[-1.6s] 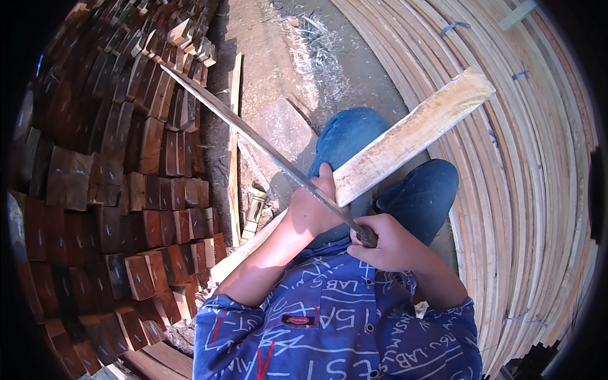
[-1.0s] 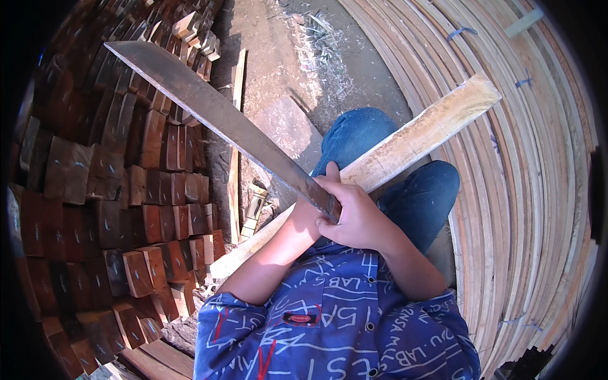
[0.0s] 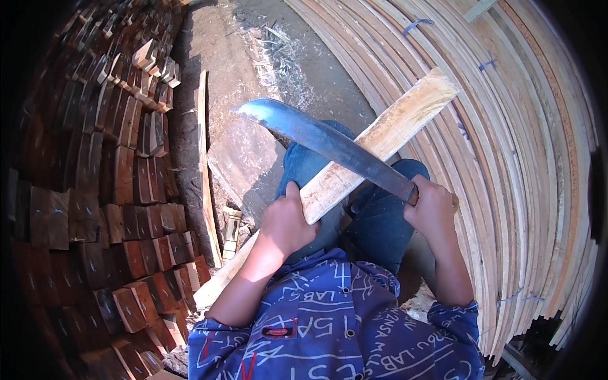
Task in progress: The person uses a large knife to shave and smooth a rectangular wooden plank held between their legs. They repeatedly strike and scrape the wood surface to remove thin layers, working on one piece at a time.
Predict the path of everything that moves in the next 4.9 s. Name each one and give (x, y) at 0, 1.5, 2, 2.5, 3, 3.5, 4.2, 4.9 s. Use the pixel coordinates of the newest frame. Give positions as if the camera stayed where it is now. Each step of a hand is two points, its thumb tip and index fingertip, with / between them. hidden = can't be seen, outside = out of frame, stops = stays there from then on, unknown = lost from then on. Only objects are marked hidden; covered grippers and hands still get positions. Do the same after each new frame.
large steel machete: (340, 150) (268, 139) (327, 141) (421, 92) (424, 95) (321, 128) (346, 121) (364, 120)
pale wooden plank: (344, 175) (340, 169) (340, 177) (345, 169) (340, 168) (338, 166) (342, 165) (343, 162)
left hand: (311, 219)/(292, 197) (308, 213)/(290, 197) (308, 217)/(291, 198) (308, 217)/(290, 198) (304, 218)/(287, 199) (306, 218)/(287, 200) (320, 220)/(298, 199) (314, 210)/(305, 195)
right hand: (417, 196)/(419, 188) (331, 242)/(331, 242) (406, 205)/(405, 201) (435, 184)/(436, 184) (451, 182)/(452, 177) (390, 207)/(390, 197) (400, 177)/(407, 172) (414, 163)/(420, 161)

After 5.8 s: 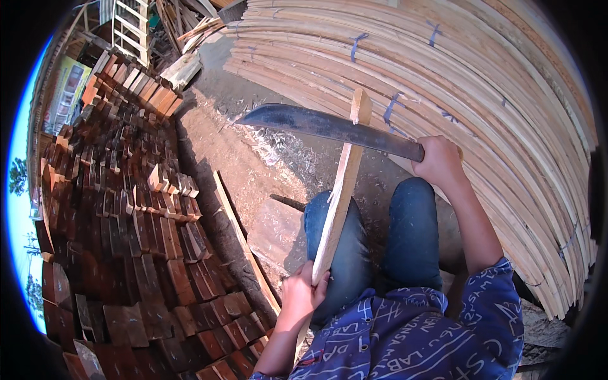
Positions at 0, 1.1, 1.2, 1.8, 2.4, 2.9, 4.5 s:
large steel machete: (344, 131) (335, 210) (334, 215) (346, 213) (347, 224) (326, 238) (337, 211)
pale wooden plank: (334, 217) (342, 227) (340, 234) (350, 228) (354, 237) (349, 223) (335, 226)
left hand: (326, 276)/(315, 271) (331, 284)/(315, 262) (328, 285)/(313, 266) (336, 283)/(319, 270) (335, 285)/(320, 270) (332, 282)/(318, 268) (324, 277)/(314, 261)
right hand: (413, 162)/(419, 157) (403, 218)/(411, 214) (405, 219)/(412, 214) (414, 223)/(419, 218) (416, 214)/(423, 212) (394, 238)/(400, 235) (403, 226)/(407, 222)

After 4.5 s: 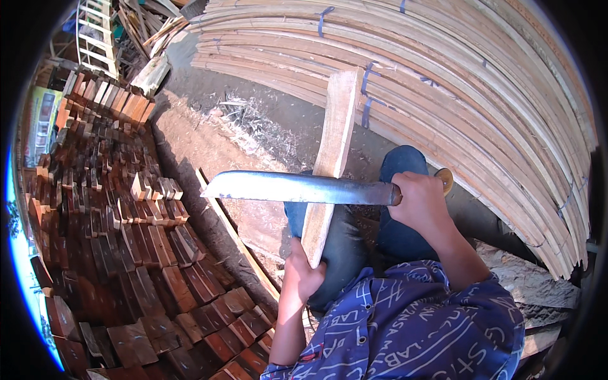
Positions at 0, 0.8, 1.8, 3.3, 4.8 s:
large steel machete: (321, 190) (314, 200) (323, 188) (299, 92) (366, 82)
pale wooden plank: (322, 206) (320, 185) (320, 204) (319, 193) (328, 201)
right hand: (394, 197)/(398, 193) (386, 218)/(392, 213) (399, 196)/(403, 191) (377, 148)/(390, 149) (405, 164)/(418, 169)

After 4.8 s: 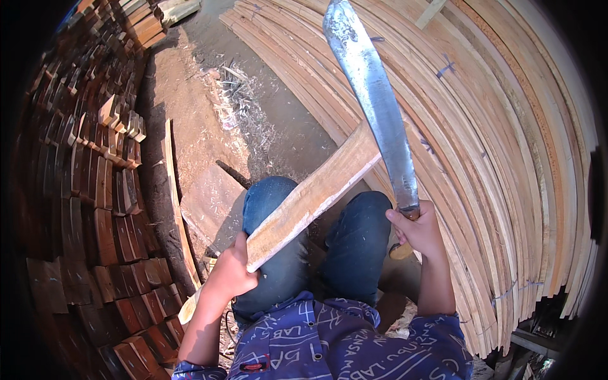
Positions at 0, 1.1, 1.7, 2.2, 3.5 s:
large steel machete: (386, 123) (359, 149) (381, 139) (397, 129) (356, 155)
left hand: (252, 266)/(245, 242) (247, 265)/(240, 243) (244, 268)/(238, 240) (245, 265)/(238, 241) (243, 267)/(234, 234)
right hand: (385, 212)/(392, 221) (373, 236)/(383, 245) (381, 233)/(387, 240) (380, 226)/(386, 232) (375, 249)/(383, 241)

